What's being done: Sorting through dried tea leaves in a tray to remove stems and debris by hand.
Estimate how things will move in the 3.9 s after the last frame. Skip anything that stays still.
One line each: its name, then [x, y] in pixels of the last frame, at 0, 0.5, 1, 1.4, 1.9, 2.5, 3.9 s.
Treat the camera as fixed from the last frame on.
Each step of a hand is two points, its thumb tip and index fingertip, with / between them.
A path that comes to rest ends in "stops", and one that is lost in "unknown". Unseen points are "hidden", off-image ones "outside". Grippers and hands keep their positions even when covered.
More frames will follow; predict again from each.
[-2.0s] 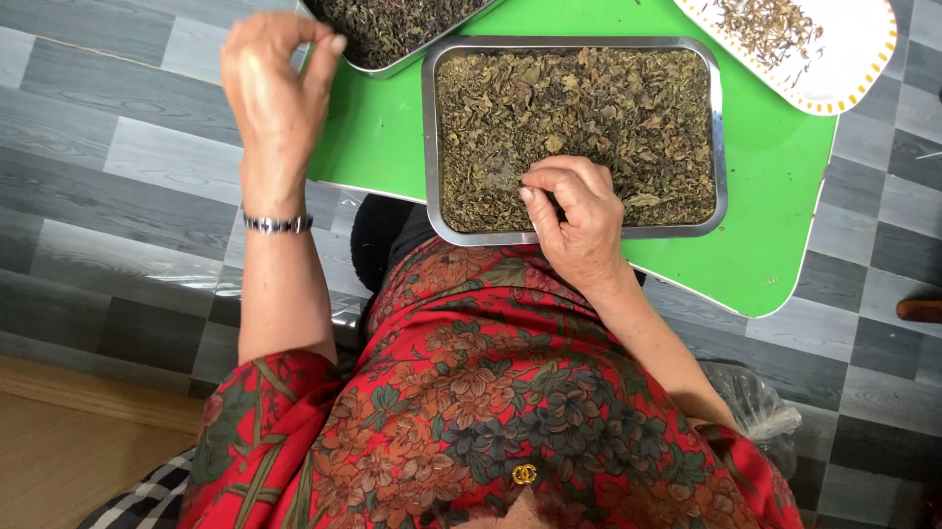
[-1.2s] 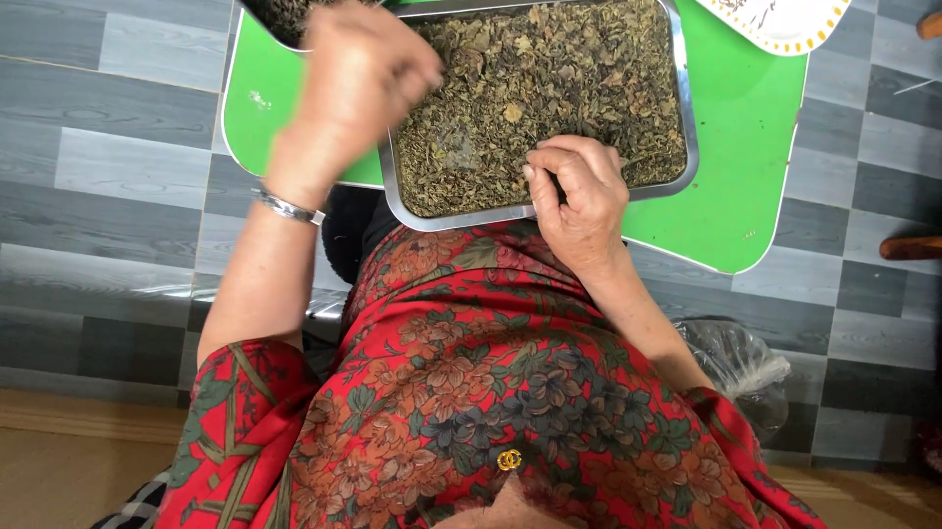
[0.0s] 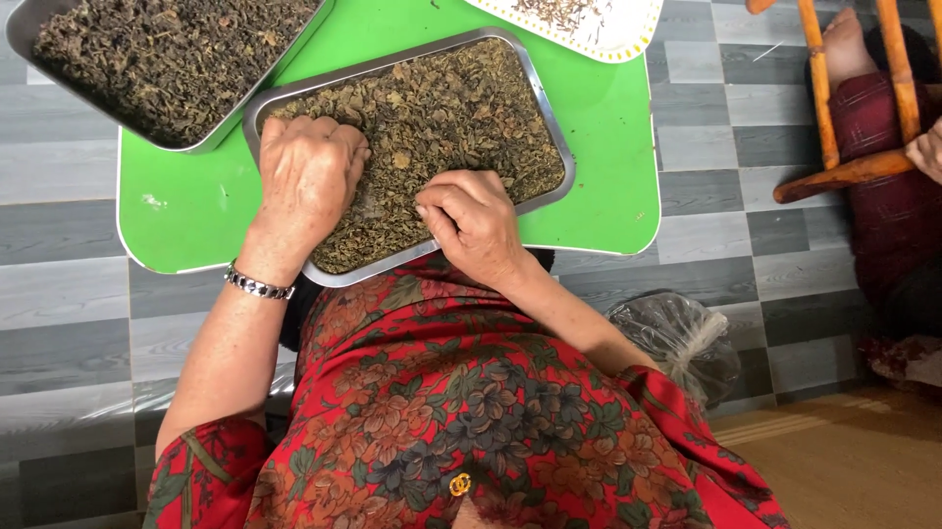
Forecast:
dark dried tea leaf: hidden hidden hidden hidden [331, 168] hidden [371, 169]
left hand: [352, 145]/[351, 150] [340, 150]/[347, 162] [337, 151]/[356, 153] [326, 159]/[357, 156] [325, 162]/[331, 142] [355, 157]/[355, 155] [358, 160]/[367, 171]
right hand: [422, 203]/[418, 203] [419, 187]/[412, 189] [407, 206]/[400, 205] [407, 214]/[400, 214] [402, 211]/[402, 213] [401, 211]/[403, 213] [377, 174]/[373, 155]

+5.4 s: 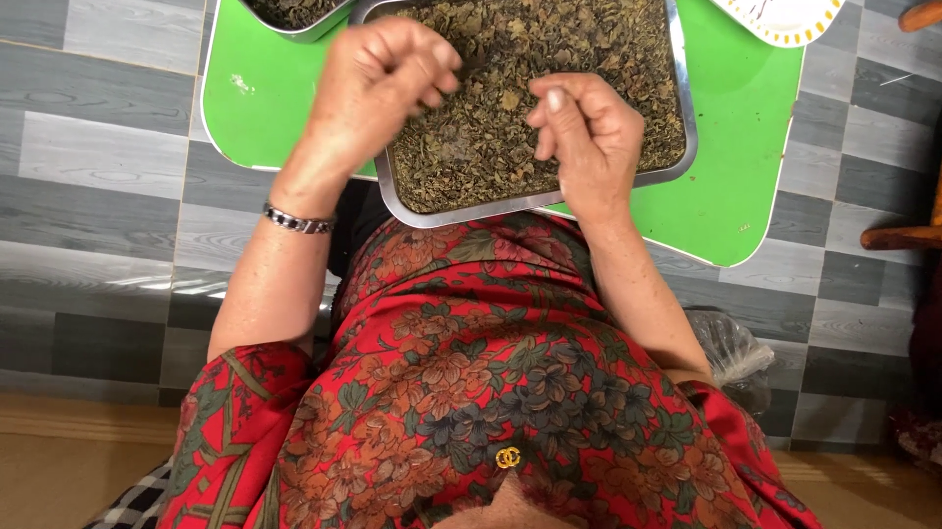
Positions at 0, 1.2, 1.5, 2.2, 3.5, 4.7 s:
left hand: [447, 51]/[456, 65] [463, 60]/[466, 78] [442, 76]/[454, 74] [483, 104]/[492, 101] [481, 105]/[479, 120] [478, 108]/[464, 110]
right hand: [555, 90]/[534, 89] [544, 127]/[537, 117] [542, 127]/[535, 117] [540, 126]/[532, 117] [494, 109]/[485, 87] [509, 114]/[508, 90]

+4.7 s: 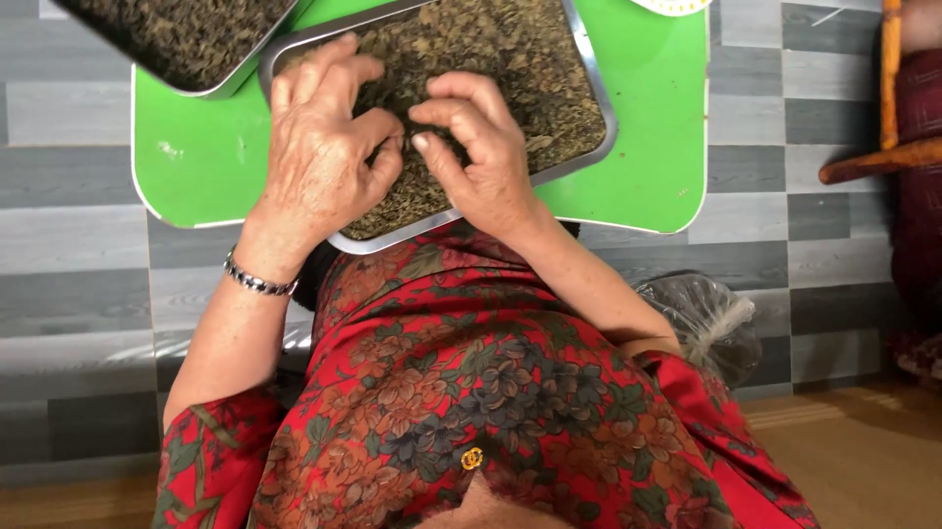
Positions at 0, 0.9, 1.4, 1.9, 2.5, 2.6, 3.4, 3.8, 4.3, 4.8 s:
left hand: [394, 133]/[382, 136] outside [300, 66]/[293, 79] [347, 121]/[339, 108] [389, 162]/[401, 154] [385, 157]/[400, 151] [346, 127]/[364, 126] [310, 133]/[350, 115] [353, 132]/[355, 123] [345, 136]/[363, 124]
right hand: [420, 134]/[415, 111] [425, 143]/[419, 125] [455, 122]/[453, 119] [459, 140]/[459, 139] [451, 151]/[452, 148] [453, 150]/[453, 149] [400, 160]/[396, 149] [384, 168]/[387, 157] [396, 110]/[402, 116] [408, 131]/[405, 126]

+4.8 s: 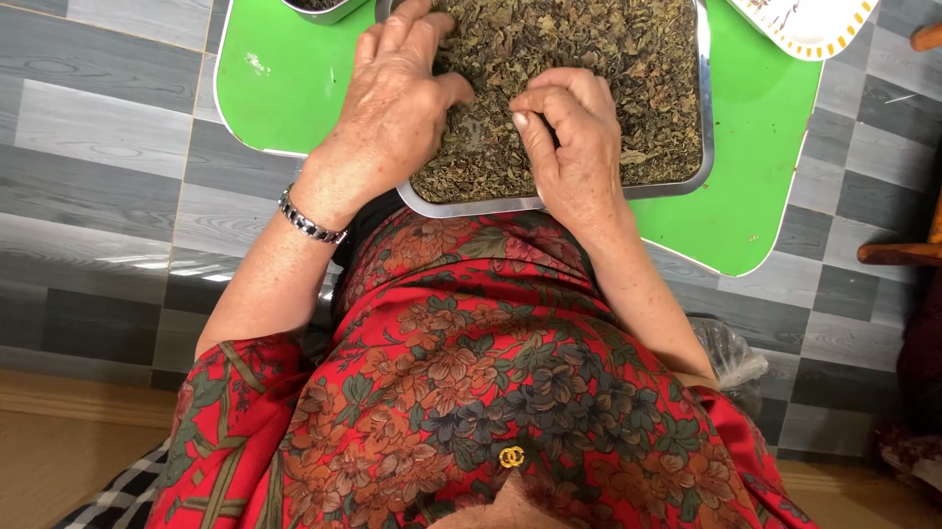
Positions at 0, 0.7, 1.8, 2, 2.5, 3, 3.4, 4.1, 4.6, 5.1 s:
left hand: [444, 99]/[465, 91] [430, 103]/[446, 102] [443, 107]/[475, 107] [459, 133]/[509, 135] [453, 119]/[494, 115] [446, 122]/[498, 123] [444, 108]/[470, 101] [456, 133]/[499, 138] [453, 102]/[458, 97] [466, 130]/[462, 110]
right hand: [518, 110]/[515, 104] [525, 116]/[509, 117] [540, 119]/[514, 103] [551, 123]/[519, 96] [556, 120]/[529, 89] stops

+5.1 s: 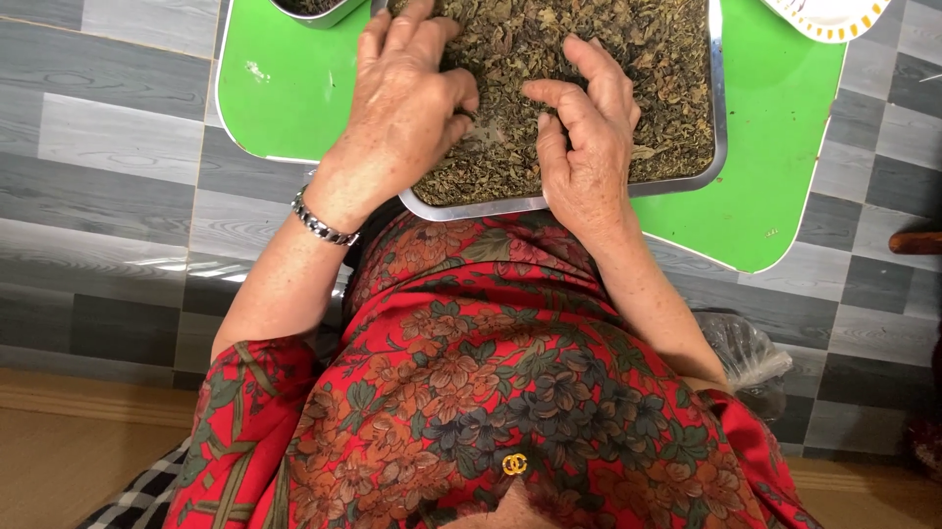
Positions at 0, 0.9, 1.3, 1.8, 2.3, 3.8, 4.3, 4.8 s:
left hand: [466, 128]/[461, 108] [474, 113]/[491, 112] [476, 105]/[471, 106] [476, 93]/[484, 30] [480, 92]/[473, 86] [516, 111]/[531, 101] [511, 126]/[523, 94] outside/[373, 31]
right hand: [549, 116]/[530, 87] [548, 117]/[529, 87] [546, 117]/[530, 87] [547, 116]/[535, 88] [541, 126]/[529, 90] [540, 125]/[529, 101] [528, 118]/[530, 94] [535, 122]/[535, 100]

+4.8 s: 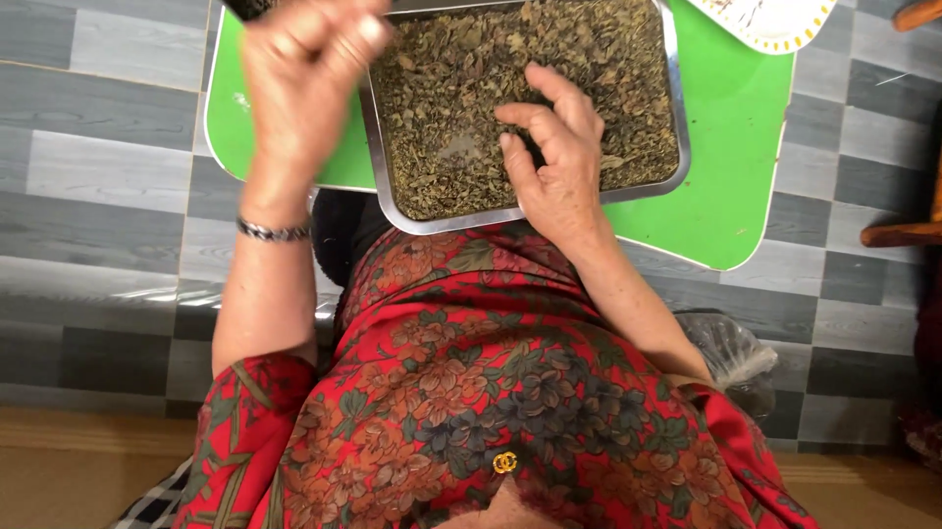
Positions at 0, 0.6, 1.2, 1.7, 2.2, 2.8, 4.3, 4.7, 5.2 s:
left hand: [388, 22]/[344, 58] [407, 40]/[407, 52] [474, 149]/[464, 151] [464, 138]/[460, 143] [462, 166]/[465, 165] [442, 121]/[454, 132] [466, 131]/[477, 131] [447, 133]/[464, 113] [451, 125]/[463, 127]
right hand: [506, 136]/[503, 115] [520, 128]/[512, 106] [525, 123]/[516, 100] [522, 123]/[513, 102] [522, 124]/[513, 104] [524, 121]/[514, 103] [523, 121]/[516, 102] [521, 139]/[484, 135] [508, 141]/[500, 163]

